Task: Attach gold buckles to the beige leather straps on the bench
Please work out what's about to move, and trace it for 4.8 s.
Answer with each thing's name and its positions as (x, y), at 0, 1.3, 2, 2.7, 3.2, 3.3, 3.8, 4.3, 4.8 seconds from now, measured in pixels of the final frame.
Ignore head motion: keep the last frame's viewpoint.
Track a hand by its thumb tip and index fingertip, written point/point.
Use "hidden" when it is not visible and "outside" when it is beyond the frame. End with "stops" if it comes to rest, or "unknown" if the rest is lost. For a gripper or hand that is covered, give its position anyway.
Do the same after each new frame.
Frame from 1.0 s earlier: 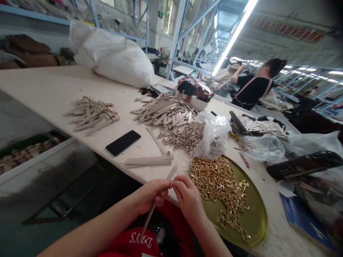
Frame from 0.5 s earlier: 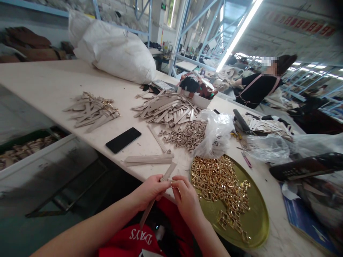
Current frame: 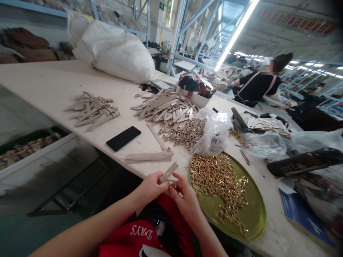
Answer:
beige leather strap: (160, 181) (165, 191) (163, 188) (162, 173) (161, 177) (161, 178) (157, 179) (158, 165) (160, 174)
gold buckle: (168, 181) (166, 189) (164, 186) hidden hidden hidden hidden hidden hidden
small beige keeper loop: hidden hidden hidden hidden hidden hidden hidden (173, 155) (168, 167)
left hand: (170, 182)/(168, 184) (166, 192)/(163, 197) (168, 190)/(162, 194) (170, 171)/(166, 177) (169, 173)/(166, 179) (168, 174)/(165, 180) (164, 176)/(162, 182) (164, 160)/(163, 166) (167, 169)/(164, 175)
right hand: (171, 190)/(172, 174) (171, 188)/(170, 189) (168, 187)/(170, 189) (189, 146)/(187, 143) (191, 147)/(189, 147) (192, 147)/(190, 146) (189, 148)/(186, 148) (174, 155)/(172, 151) (170, 167)/(169, 161)

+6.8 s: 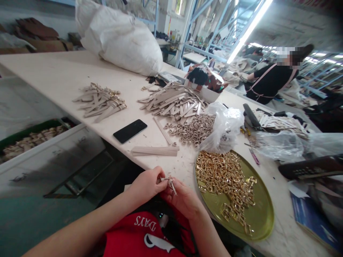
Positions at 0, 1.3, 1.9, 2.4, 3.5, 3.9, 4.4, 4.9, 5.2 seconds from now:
beige leather strap: (162, 181) (165, 189) (159, 193) (161, 191) (158, 157) stops
beige leather strap: (162, 131) (162, 131) (162, 131) (162, 131) (164, 135) (148, 137) (157, 165) (154, 171) (155, 179)
gold buckle: (171, 180) (178, 188) (176, 190) (176, 190) (178, 156) stops
small beige keeper loop: (171, 184) (169, 188) (166, 192) (166, 190) (172, 156) stops
small beige keeper loop: hidden hidden hidden hidden hidden hidden (184, 143) (178, 155) (181, 161)
left hand: (169, 180)/(165, 179) (171, 188)/(171, 188) (168, 190)/(164, 195) (170, 190)/(163, 200) (164, 125)/(159, 120) (159, 127)/(160, 127) (169, 152)/(169, 151) (167, 162)/(172, 162) (169, 170)/(174, 169)
right hand: (172, 180)/(168, 181) (172, 185)/(172, 187) (170, 190)/(169, 191) (169, 187)/(168, 187) (177, 156)/(178, 153) (185, 151)/(184, 147) (185, 145)/(182, 144) (181, 155)/(179, 152) (185, 160)/(183, 157)

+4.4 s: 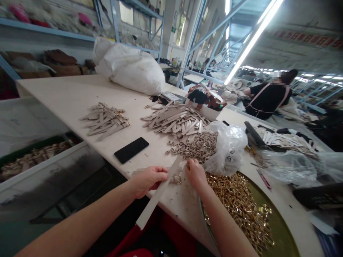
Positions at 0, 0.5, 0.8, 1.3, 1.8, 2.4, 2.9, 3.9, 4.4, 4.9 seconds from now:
beige leather strap: (159, 193) (156, 195) (158, 206) (154, 234) (155, 217) (152, 220) (161, 216) (159, 207) (162, 222) (164, 216)
gold buckle: hidden hidden hidden hidden hidden hidden hidden hidden (206, 198) (187, 200)
small beige keeper loop: (187, 164) (182, 180) (185, 188) (187, 197) (184, 204) (181, 207) (177, 205) hidden hidden hidden
left hand: (172, 178)/(172, 177) (170, 190)/(175, 189) (172, 200)/(177, 199) (171, 220)/(175, 221) (170, 212)/(168, 219) (172, 213)/(170, 222) (178, 210)/(178, 204) (175, 198)/(169, 205) (175, 212)/(170, 220) (180, 209)/(178, 216)
right hand: (188, 167)/(186, 164) (185, 181)/(183, 177) (189, 187)/(187, 183) (191, 199)/(189, 194) (188, 204)/(186, 200) (185, 203)/(181, 202) (179, 203)/(180, 194) (206, 197)/(204, 197) (208, 198)/(207, 198) (192, 201)/(188, 193)

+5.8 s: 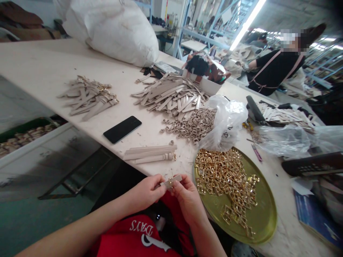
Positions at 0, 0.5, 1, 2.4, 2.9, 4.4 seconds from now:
beige leather strap: (158, 188) (160, 192) (158, 195) (159, 186) (158, 171) (158, 174)
gold buckle: (170, 183) (164, 188) (162, 191) hidden hidden hidden
left hand: (165, 188)/(165, 192) (166, 193)/(163, 200) (167, 195)/(163, 201) (168, 190)/(157, 189) (169, 168)/(164, 175) (166, 171)/(163, 177)
right hand: (176, 182)/(178, 180) (168, 192)/(166, 188) (167, 195)/(165, 190) (166, 191)/(168, 193) (211, 149)/(210, 149) (175, 164)/(168, 167)

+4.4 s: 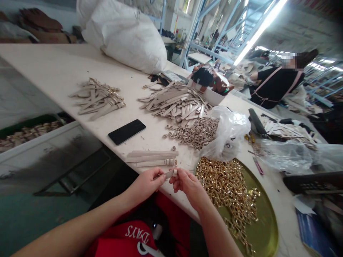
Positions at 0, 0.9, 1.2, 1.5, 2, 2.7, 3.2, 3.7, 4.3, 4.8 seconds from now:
beige leather strap: (160, 178) (156, 187) (158, 186) (159, 186) (159, 200) (156, 208) (157, 203) (158, 205) (156, 207) (156, 208)
gold buckle: hidden hidden (168, 188) (169, 187) (180, 196) (176, 205) (176, 199) (180, 199) (176, 202) (175, 201)
small beige keeper loop: hidden hidden hidden hidden (166, 200) (162, 207) (163, 202) (165, 202) (162, 204) (162, 206)
small beige keeper loop: (175, 173) (168, 191) (167, 194) (168, 192) (171, 199) (165, 207) (166, 201) (168, 202) (164, 204) (164, 205)
left hand: (168, 176)/(165, 182) (164, 190)/(164, 183) (165, 188)/(160, 186) (167, 189)/(163, 189) (170, 205)/(168, 201) (167, 210)/(166, 207) (169, 203)/(167, 202) (168, 206)/(162, 209) (167, 209)/(160, 217) (166, 209)/(161, 216)
right hand: (177, 170)/(170, 173) (175, 187)/(171, 192) (169, 191)/(163, 191) (171, 191)/(170, 191) (172, 197)/(175, 193) (170, 203)/(168, 204) (172, 196)/(170, 197) (174, 196)/(173, 197) (170, 198)/(169, 199) (170, 199)/(169, 200)

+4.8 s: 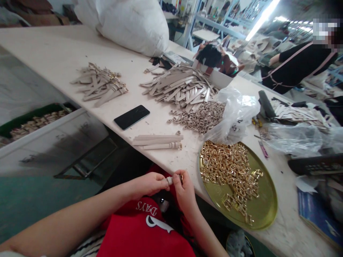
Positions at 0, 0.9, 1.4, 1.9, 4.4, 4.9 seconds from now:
beige leather strap: (163, 183) (160, 187) (162, 188) (161, 187) (169, 152) (169, 156)
gold buckle: (181, 178) (174, 186) (177, 186) (176, 185) (183, 145) (183, 144)
small beige keeper loop: (168, 181) (165, 186) (167, 187) (166, 186) (178, 147) (178, 147)
small beige keeper loop: (170, 181) (167, 186) (170, 187) (169, 186) (180, 146) (180, 146)
left hand: (172, 184)/(168, 190) (170, 187)/(162, 195) (171, 187)/(164, 195) (171, 188)/(163, 195) (178, 154)/(176, 144) (163, 141)/(162, 138)
right hand: (176, 176)/(175, 177) (172, 184)/(170, 185) (173, 186)/(170, 183) (172, 184)/(169, 181) unknown

